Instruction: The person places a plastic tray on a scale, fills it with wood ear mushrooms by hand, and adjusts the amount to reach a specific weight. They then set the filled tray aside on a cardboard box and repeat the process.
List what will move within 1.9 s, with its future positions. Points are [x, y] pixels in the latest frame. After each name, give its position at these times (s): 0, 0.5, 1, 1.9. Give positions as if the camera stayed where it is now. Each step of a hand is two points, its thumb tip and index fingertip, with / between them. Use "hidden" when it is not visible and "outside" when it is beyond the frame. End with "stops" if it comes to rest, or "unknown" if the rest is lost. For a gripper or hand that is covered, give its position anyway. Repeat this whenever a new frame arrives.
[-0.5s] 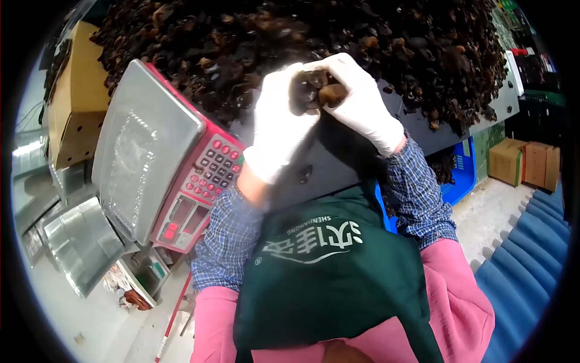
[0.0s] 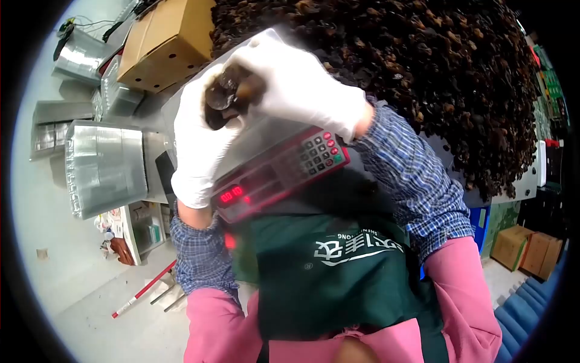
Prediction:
handful of wood ear mushrooms: [231, 93] [224, 103] [238, 115] [238, 115]
left hand: [240, 112]/[223, 71] [210, 139]/[174, 103] [220, 143]/[188, 101] [207, 138]/[177, 107]
right hand: [249, 96]/[236, 67] [243, 102]/[225, 50] [242, 59]/[226, 39] [404, 172]/[430, 147]

